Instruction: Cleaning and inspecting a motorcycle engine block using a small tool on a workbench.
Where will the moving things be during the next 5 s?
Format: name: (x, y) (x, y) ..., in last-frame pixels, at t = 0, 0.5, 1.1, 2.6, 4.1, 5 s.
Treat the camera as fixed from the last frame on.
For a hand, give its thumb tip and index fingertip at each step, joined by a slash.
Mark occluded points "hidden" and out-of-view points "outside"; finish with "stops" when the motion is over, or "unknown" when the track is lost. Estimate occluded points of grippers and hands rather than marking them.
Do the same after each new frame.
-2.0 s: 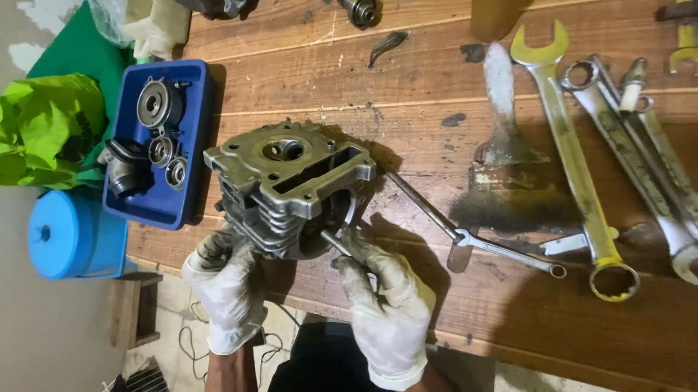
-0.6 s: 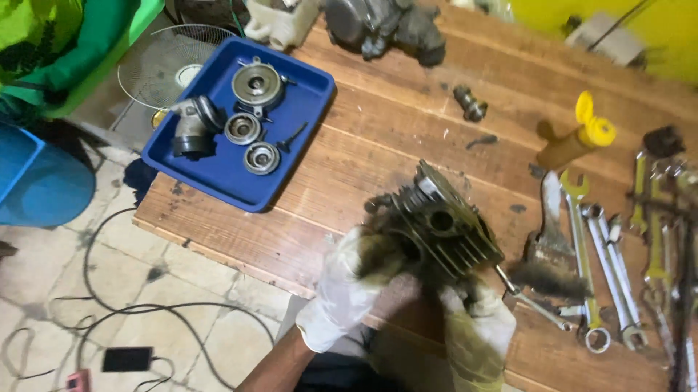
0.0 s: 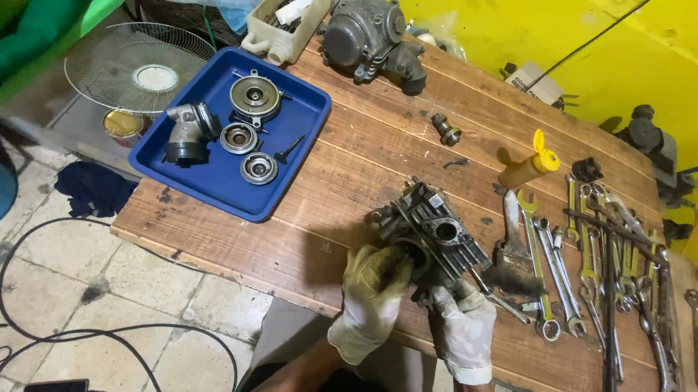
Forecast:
finned metal engine cylinder head: (431, 233) (431, 232) (430, 232) (454, 238) stops
left hand: (410, 265)/(404, 261) (411, 268)/(405, 254) (420, 288)/(398, 253) (447, 275)/(446, 278) (435, 277)/(429, 268) (434, 274)/(431, 270)
right hand: (433, 283)/(434, 288) (432, 286)/(435, 288) (429, 289)/(437, 276) (460, 284)/(467, 266) (480, 280)/(467, 260) (475, 285)/(461, 259)

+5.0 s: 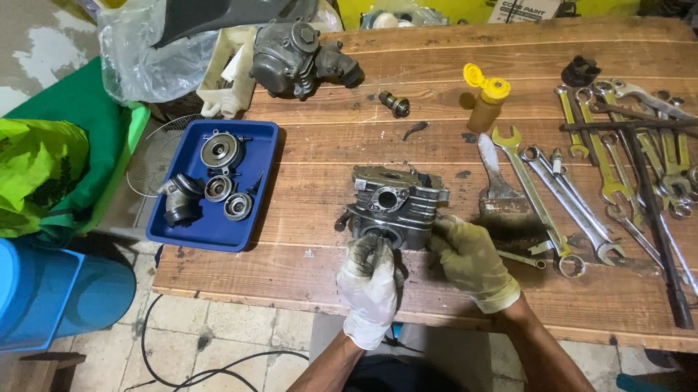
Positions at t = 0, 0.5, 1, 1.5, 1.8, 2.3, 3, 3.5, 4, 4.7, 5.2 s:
long thin metal rod tool: (460, 230) (460, 230) (460, 230) (460, 230) (458, 228) (480, 231) (453, 257) (451, 258) (462, 254) stops
left hand: (386, 245)/(384, 242) (386, 243)/(384, 238) (383, 244)/(377, 237) (375, 243)/(369, 237) (375, 242)/(371, 238) (373, 244)/(367, 238) stops
right hand: (435, 243)/(409, 223) (432, 240)/(418, 229) (583, 262)/(589, 242) (519, 278)/(510, 235) (474, 255)/(478, 237) (516, 252)/(515, 241) (488, 275)/(488, 257) (491, 271)/(489, 267) (495, 273)/(492, 255) (514, 276)/(508, 246) (509, 275)/(504, 260)

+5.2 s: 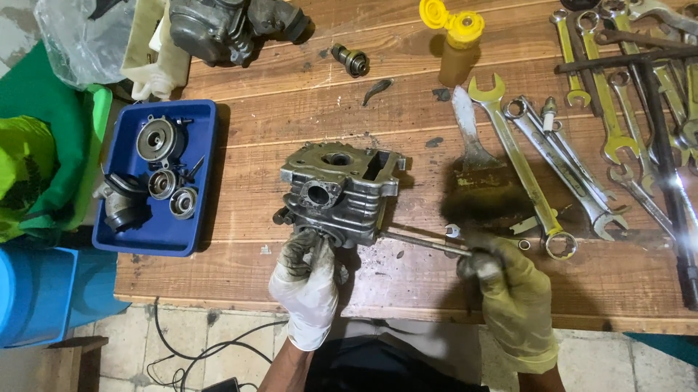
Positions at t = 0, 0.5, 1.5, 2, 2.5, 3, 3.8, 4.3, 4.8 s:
right hand: (480, 265)/(475, 246) (473, 264)/(479, 249) (475, 259)/(459, 259) (472, 255)/(464, 249) (472, 264)/(464, 245) (474, 257)/(475, 247) (470, 252)/(469, 242) (473, 246)/(469, 250) (462, 247)/(450, 256)

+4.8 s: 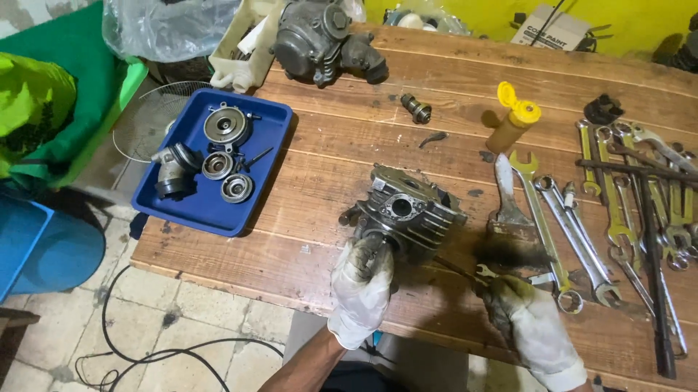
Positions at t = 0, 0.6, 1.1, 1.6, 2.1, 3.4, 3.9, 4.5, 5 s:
large silver combination wrench: (575, 237) (575, 237) (575, 237) (575, 237) (575, 237) (574, 227) (583, 235) (579, 246) (590, 245)
right hand: (497, 284)/(477, 292) (499, 294)/(491, 277) (498, 288)/(487, 278) (448, 284)/(474, 225) (564, 300)/(584, 277) (593, 254)/(594, 244) (594, 240)/(592, 240) (610, 251)/(610, 243) (575, 259)/(587, 260)

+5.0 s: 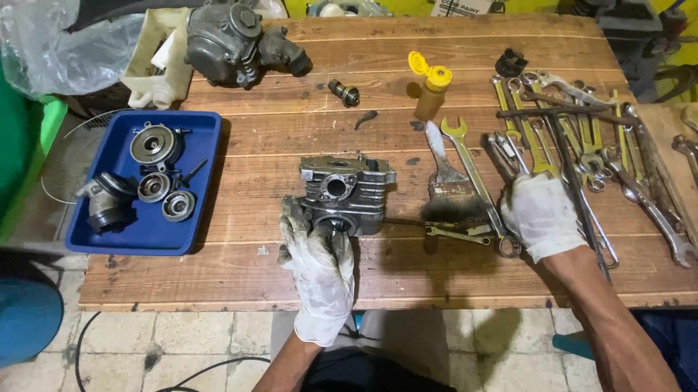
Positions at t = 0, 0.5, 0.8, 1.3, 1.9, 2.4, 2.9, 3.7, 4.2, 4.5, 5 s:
large silver combination wrench: (519, 187) (491, 269) (476, 264) (464, 264) (463, 263) (459, 259) (454, 235) (432, 252) (491, 243) (493, 240) (486, 235)
left hand: (340, 237)/(320, 220) (337, 235)/(326, 226) (340, 238)/(322, 222) (335, 241)/(322, 225) (333, 235)/(321, 225) (337, 238)/(327, 229) (340, 245)/(332, 221) (333, 239)/(322, 219) (337, 242)/(338, 218) (343, 238)/(337, 220) (349, 231)/(341, 224)
right hand: (508, 202)/(518, 201) (506, 264)/(492, 254) (473, 284)/(470, 272) (475, 249)/(460, 246) (474, 256)/(470, 241) (456, 257)/(463, 232) (445, 226)/(446, 220) (436, 255)/(432, 241) (485, 246)/(499, 219) (485, 243)/(500, 210) (430, 220)/(422, 209)

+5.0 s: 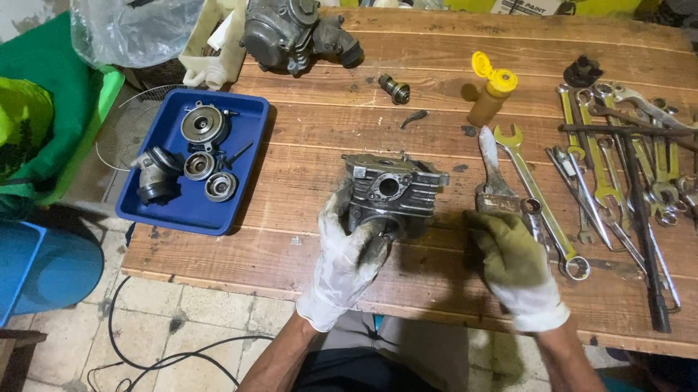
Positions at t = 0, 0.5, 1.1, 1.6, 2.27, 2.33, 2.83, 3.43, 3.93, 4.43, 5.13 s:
left hand: (389, 236)/(382, 228) (386, 235)/(382, 224) (366, 256)/(374, 235) (389, 254)/(382, 239) (388, 237)/(386, 231) (387, 236)/(387, 229) (382, 238)/(378, 239) (353, 221)/(351, 201) (344, 213)/(334, 193) (349, 218)/(341, 197) (361, 234)/(357, 223)
right hand: (475, 235)/(467, 222) (494, 254)/(475, 228) (499, 263)/(480, 224) (503, 259)/(477, 223) (482, 243)/(461, 220) (484, 239)/(459, 220) (500, 258)/(472, 231) (426, 272)/(410, 248) (410, 270)/(398, 249) (423, 268)/(411, 255) (432, 260)/(418, 241)

